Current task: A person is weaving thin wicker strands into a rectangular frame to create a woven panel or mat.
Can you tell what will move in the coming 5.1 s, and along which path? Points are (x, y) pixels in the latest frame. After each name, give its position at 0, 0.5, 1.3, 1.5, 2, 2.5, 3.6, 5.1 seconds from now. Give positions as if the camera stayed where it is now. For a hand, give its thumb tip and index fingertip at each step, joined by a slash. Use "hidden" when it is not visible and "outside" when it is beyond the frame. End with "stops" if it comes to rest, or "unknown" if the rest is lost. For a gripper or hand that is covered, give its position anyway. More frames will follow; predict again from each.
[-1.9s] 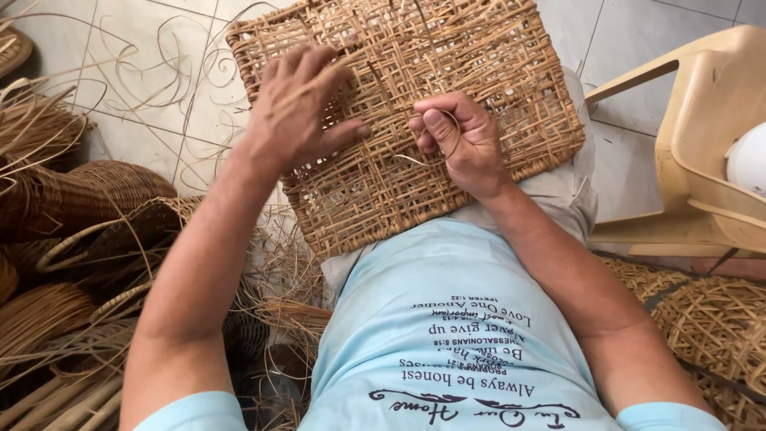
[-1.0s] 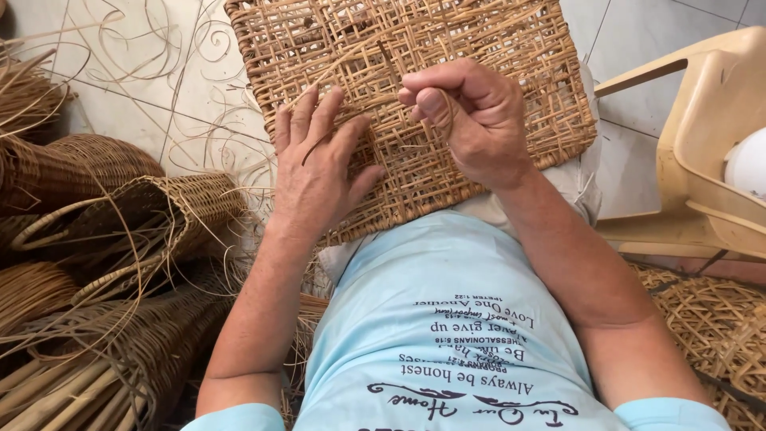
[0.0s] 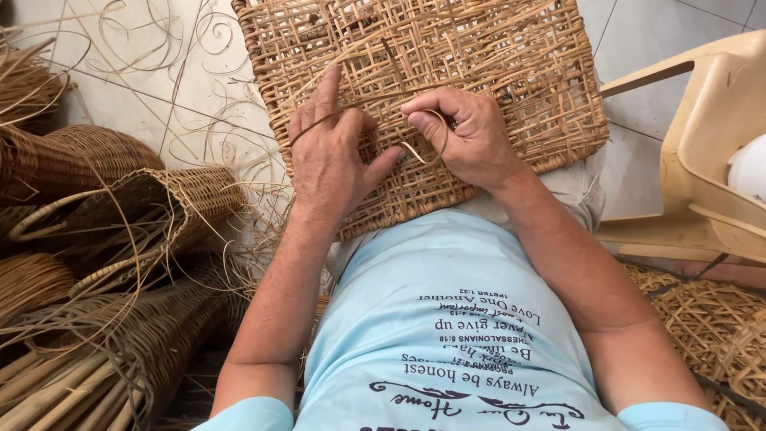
rectangular woven wicker panel: (420, 90) (418, 90) (419, 91) (419, 89) (417, 92) (419, 92) (416, 93) (430, 78)
thin wicker strand: (407, 101) (406, 91) (407, 96) (411, 94) (412, 97) (408, 96) (407, 94) (422, 68)
left hand: (400, 150)/(365, 134) (400, 151)/(372, 130) (399, 153)/(369, 128) (402, 153)/(369, 135) (397, 156)/(374, 137) (397, 158)/(374, 145) (396, 159)/(375, 138) (374, 123)/(365, 112)
right hand: (410, 114)/(404, 110) (413, 92)/(405, 94) (417, 98)/(408, 103) (420, 101)/(412, 108) (422, 97)/(413, 102) (416, 98)/(409, 101) (413, 93)/(407, 99) (429, 87)/(420, 93)

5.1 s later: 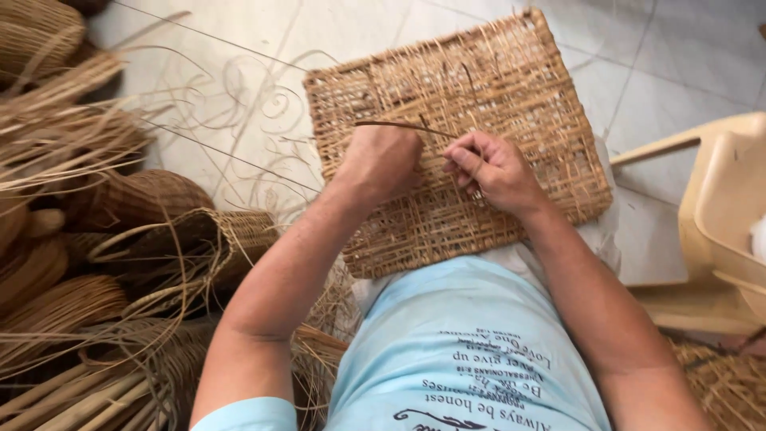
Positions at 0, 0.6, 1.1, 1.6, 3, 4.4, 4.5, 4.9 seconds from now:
thin wicker strand: (450, 136) (444, 134) (447, 140) (442, 144) (433, 186) stops
left hand: (406, 177)/(400, 168) (404, 154)/(400, 157) (401, 172)/(399, 164) (405, 171)/(405, 173) (411, 169)/(410, 177) (414, 173)/(419, 159) (415, 168)/(419, 160) (419, 176)/(413, 161)
right hand: (455, 151)/(447, 156) (450, 145)/(445, 150) (454, 148)/(447, 152) (447, 147)/(442, 153) (440, 192)/(435, 188) (446, 189)/(432, 184) (447, 187)/(430, 182) (445, 188)/(437, 185)

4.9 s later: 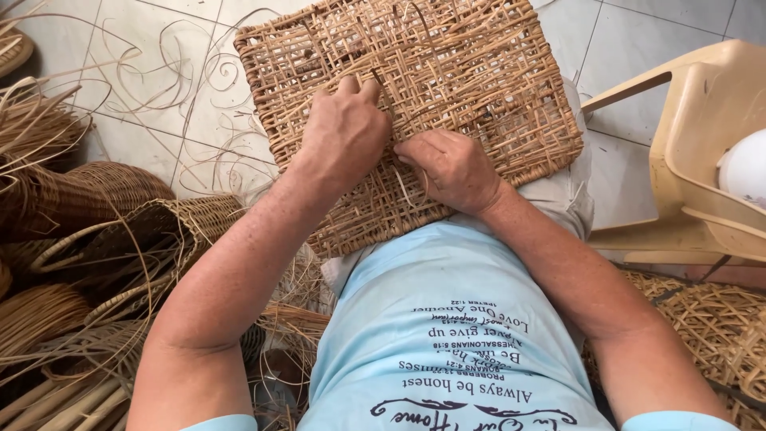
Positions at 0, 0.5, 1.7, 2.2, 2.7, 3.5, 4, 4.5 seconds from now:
thin wicker strand: (393, 151) (389, 146) (345, 58) (340, 53) (334, 49) (365, 48) (374, 49) (375, 48)
left hand: (380, 142)/(372, 127) (387, 137)/(378, 121) (314, 2)/(308, 5) unknown
right hand: (407, 153)/(398, 150) (401, 150)/(396, 151) (388, 147)/(384, 140) (392, 147)/(388, 120) (375, 99)/(365, 78) (364, 89)/(367, 93) (369, 80)/(367, 83) (368, 71)/(374, 78)

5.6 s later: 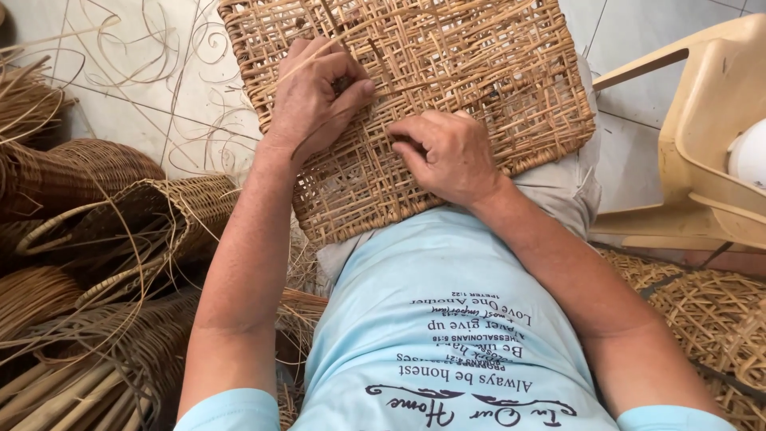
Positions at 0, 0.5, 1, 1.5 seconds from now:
right hand: (390, 147)/(392, 132) (412, 126)/(409, 129) (394, 135)/(402, 135) (391, 131)/(399, 140)

